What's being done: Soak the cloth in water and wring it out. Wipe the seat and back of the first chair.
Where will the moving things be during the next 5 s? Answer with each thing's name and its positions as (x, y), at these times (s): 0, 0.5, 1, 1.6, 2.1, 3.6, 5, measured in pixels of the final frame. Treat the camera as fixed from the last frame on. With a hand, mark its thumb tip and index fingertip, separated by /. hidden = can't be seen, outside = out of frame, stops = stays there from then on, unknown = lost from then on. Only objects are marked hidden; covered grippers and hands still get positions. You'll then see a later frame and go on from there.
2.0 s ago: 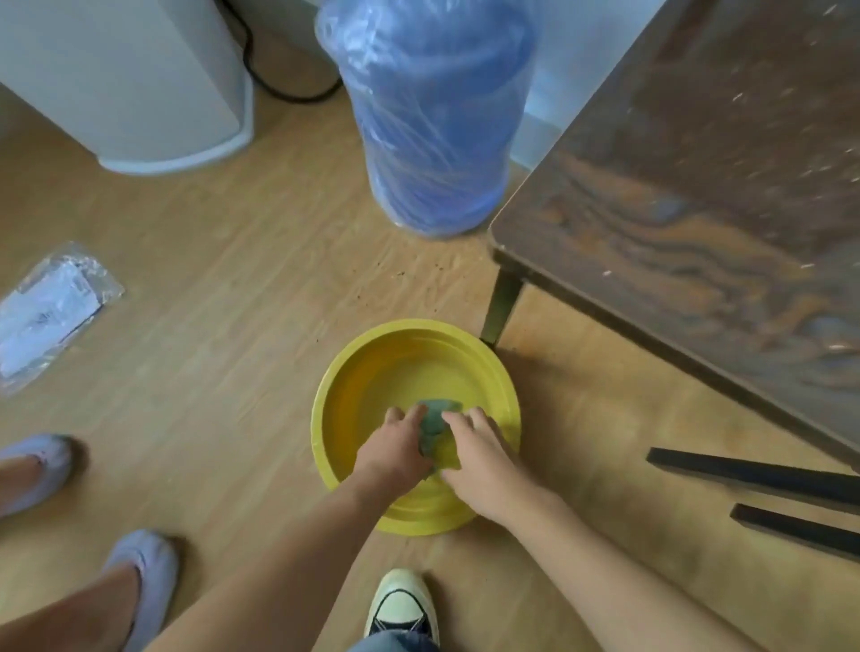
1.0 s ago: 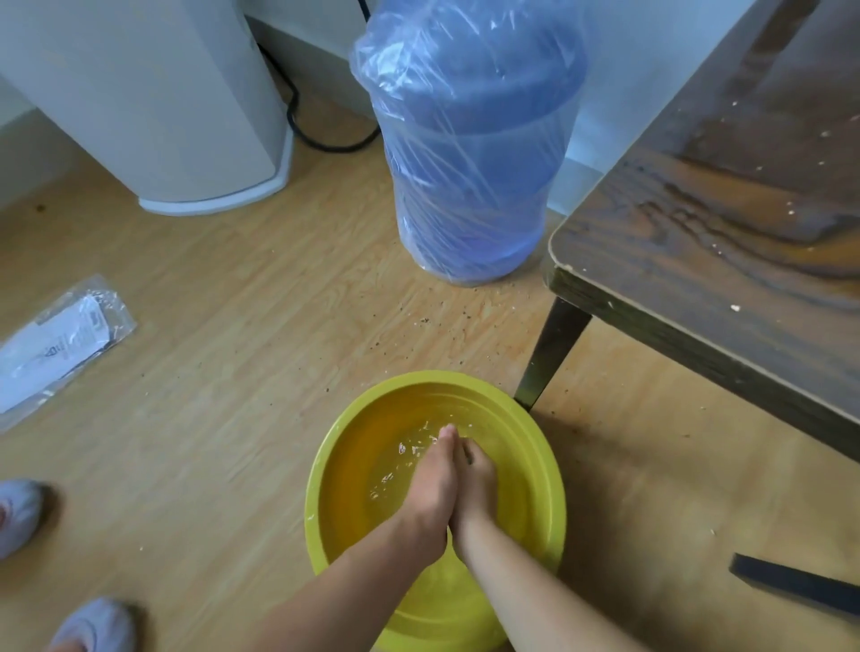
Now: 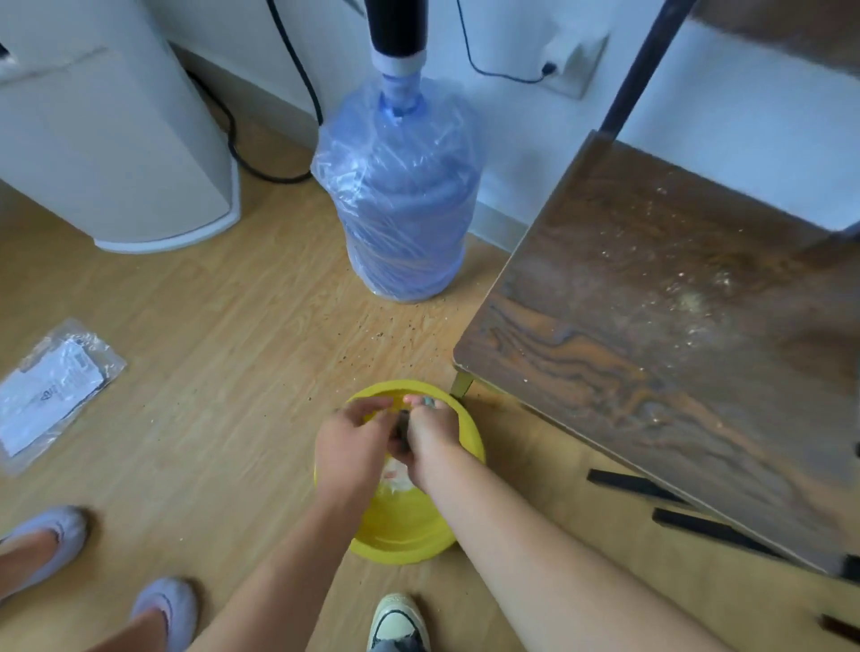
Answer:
small green cloth: (403, 425) (378, 437) (390, 405) (410, 348) (817, 243) (721, 292) (506, 337)
left hand: (387, 409)/(396, 399) (310, 393)/(325, 394) (320, 436)/(341, 434) (367, 337)/(392, 334) (467, 353)/(477, 325) (470, 314)/(490, 291) (432, 240)/(437, 250)
right hand: (413, 408)/(401, 407) (379, 388)/(362, 414) (403, 410)/(387, 426) (398, 321)/(409, 301) (827, 240)/(843, 227) (729, 318)/(733, 300) (524, 362)/(511, 367)

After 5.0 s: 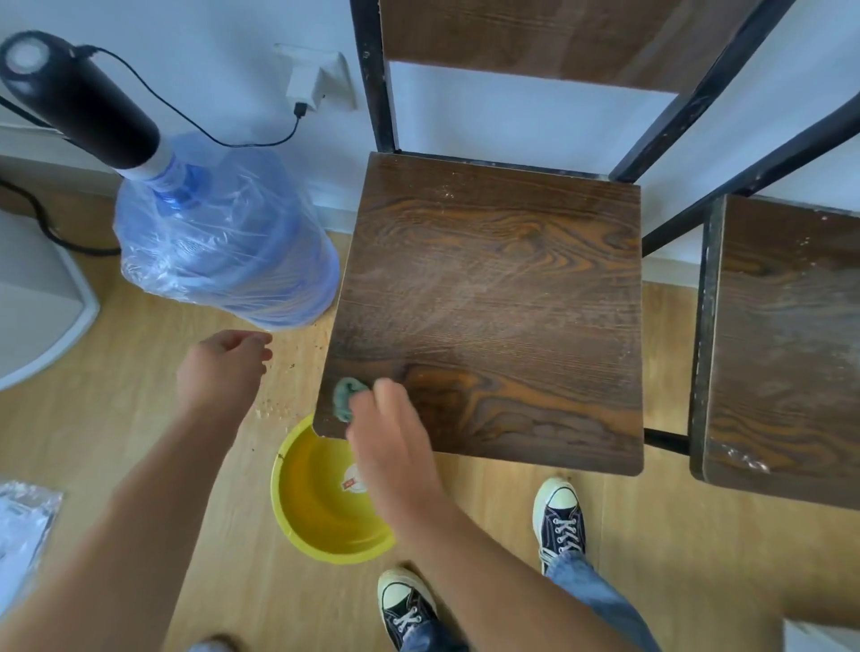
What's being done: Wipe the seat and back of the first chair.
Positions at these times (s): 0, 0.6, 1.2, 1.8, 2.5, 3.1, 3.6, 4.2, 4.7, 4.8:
small green cloth: (349, 399) (411, 314) (323, 242) (580, 196) (550, 421) (300, 409) outside outside (504, 55) (589, 64)
left hand: (254, 337)/(269, 335) (330, 368)/(328, 357) (334, 376)/(328, 364) (333, 377)/(329, 372) (336, 370)/(330, 360) (290, 376)/(298, 379) (301, 130)/(312, 118) outside outside outside
right hand: (372, 414)/(362, 423) (434, 340)/(421, 330) (357, 256)/(339, 239) (583, 219)/(592, 200) (567, 452)/(553, 414) (324, 415)/(309, 407) (561, 30)/outside outside (574, 48)/(577, 61) (690, 46)/(681, 44)

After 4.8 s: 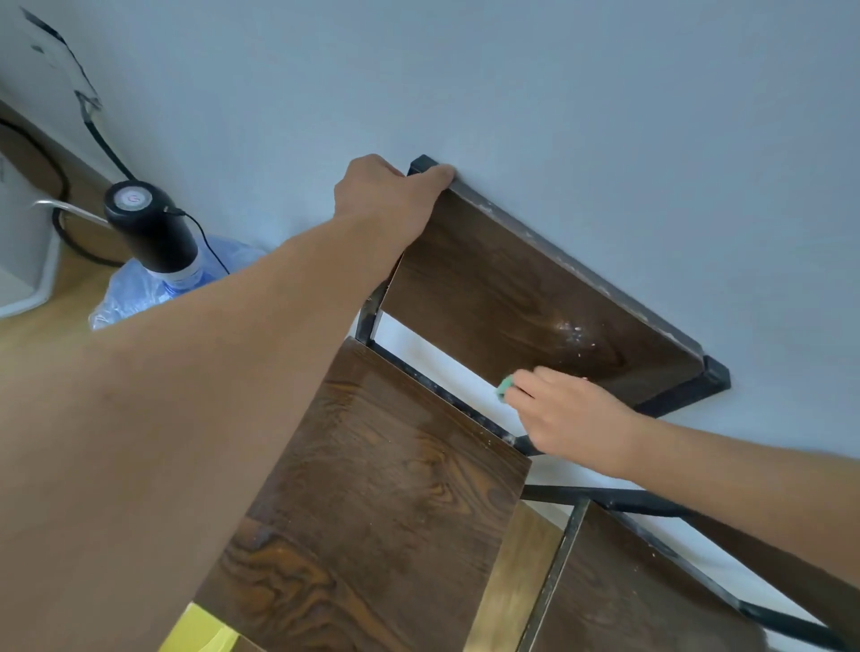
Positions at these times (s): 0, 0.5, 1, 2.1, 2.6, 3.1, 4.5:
small green cloth: (505, 387) (595, 415) (534, 417) (437, 297) (602, 357) (504, 285) (495, 329)
left hand: (445, 160)/(405, 187) (446, 162)/(403, 190) (455, 163)/(407, 191) (447, 163)/(408, 194) (460, 160)/(406, 191) (464, 161)/(408, 185) (439, 164)/(407, 195)
right hand: (566, 416)/(560, 414) (643, 427)/(632, 414) (580, 444)/(574, 436) (467, 306)/(476, 310) (638, 350)/(636, 365) (524, 286)/(529, 298) (533, 363)/(516, 329)

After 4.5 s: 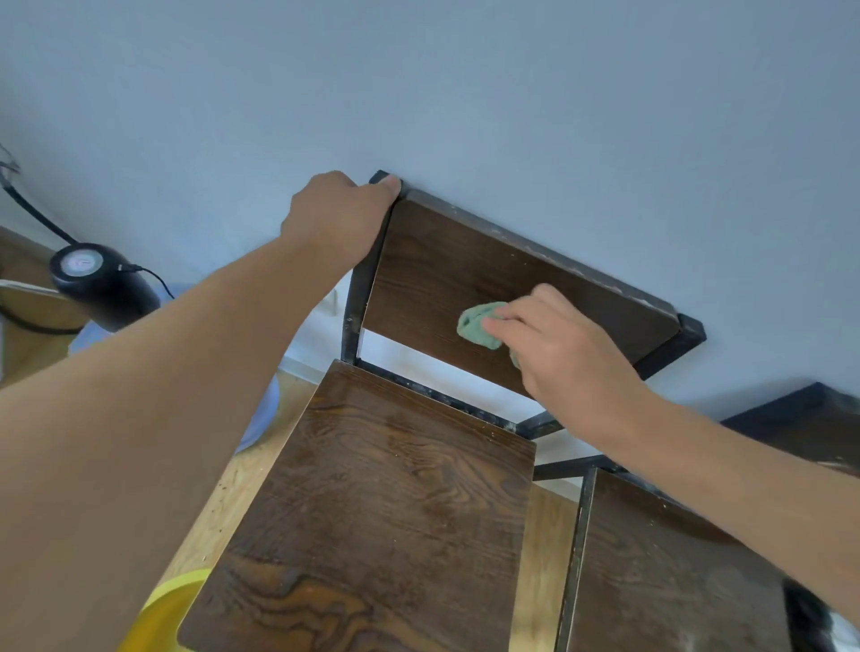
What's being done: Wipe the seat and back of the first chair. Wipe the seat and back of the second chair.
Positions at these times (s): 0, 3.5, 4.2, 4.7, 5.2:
small green cloth: (481, 325) (537, 403) (579, 488) (387, 391) (555, 493)
left hand: (398, 176)/(371, 211) (387, 176)/(388, 212) (400, 321)/(379, 332) (314, 324)/(330, 361) (521, 426)/(525, 446)
right hand: (523, 351)/(501, 322) (552, 427)/(543, 402) (557, 489)/(570, 488) (395, 418)/(391, 403) (565, 490)/(556, 464)

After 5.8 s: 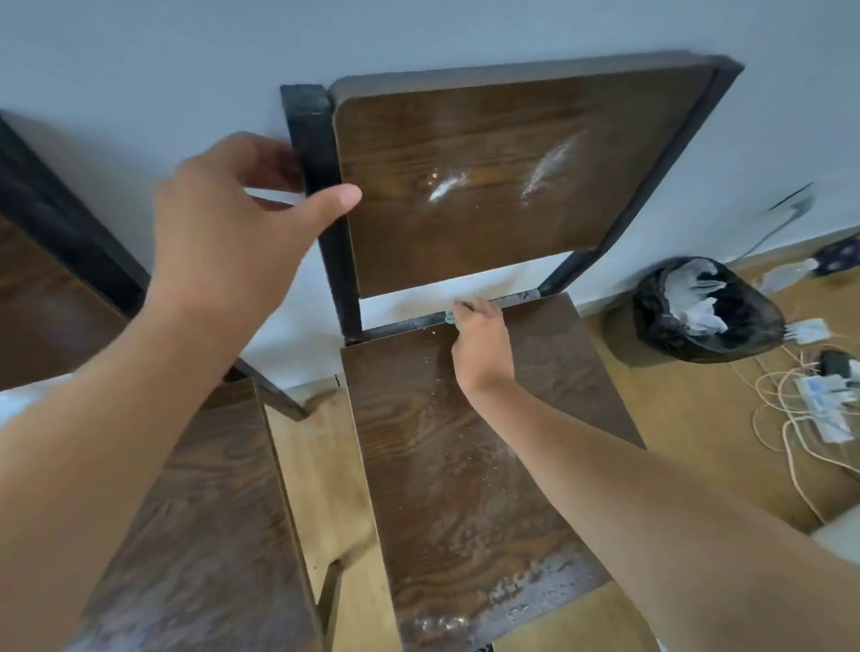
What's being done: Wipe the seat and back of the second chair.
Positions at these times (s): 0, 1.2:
small green cloth: (453, 317) (387, 394)
left hand: (356, 169)/(319, 152) (348, 150)/(314, 138)
right hand: (469, 333)/(458, 297) (388, 433)/(380, 401)

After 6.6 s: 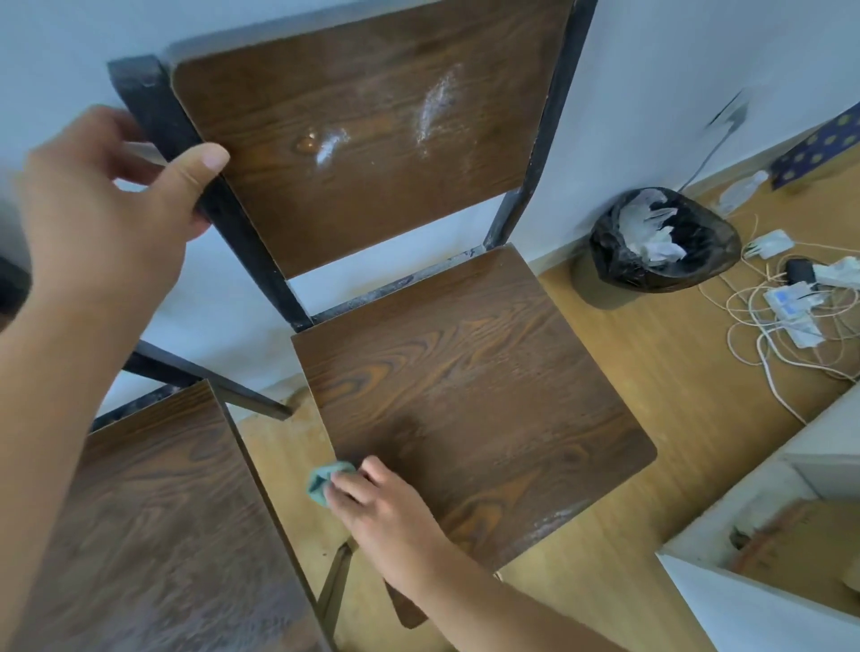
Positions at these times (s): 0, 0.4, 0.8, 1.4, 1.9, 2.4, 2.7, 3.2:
small green cloth: (329, 483) (469, 169) (368, 194) (274, 239) (473, 202) (422, 87) (487, 174) (510, 156)
left hand: (193, 144)/(155, 135) (214, 132)/(182, 139) (195, 143)/(194, 164) (179, 160)/(189, 205) (182, 170)/(185, 221) (172, 149)/(186, 197) (165, 138)/(190, 177) (187, 163)/(207, 164)
right hand: (351, 495)/(336, 483) (478, 187)/(492, 151) (362, 207)/(358, 191) (278, 242)/(281, 239) (460, 207)/(467, 193) (425, 91)/(438, 77) (508, 157)/(515, 149) (548, 133)/(554, 131)

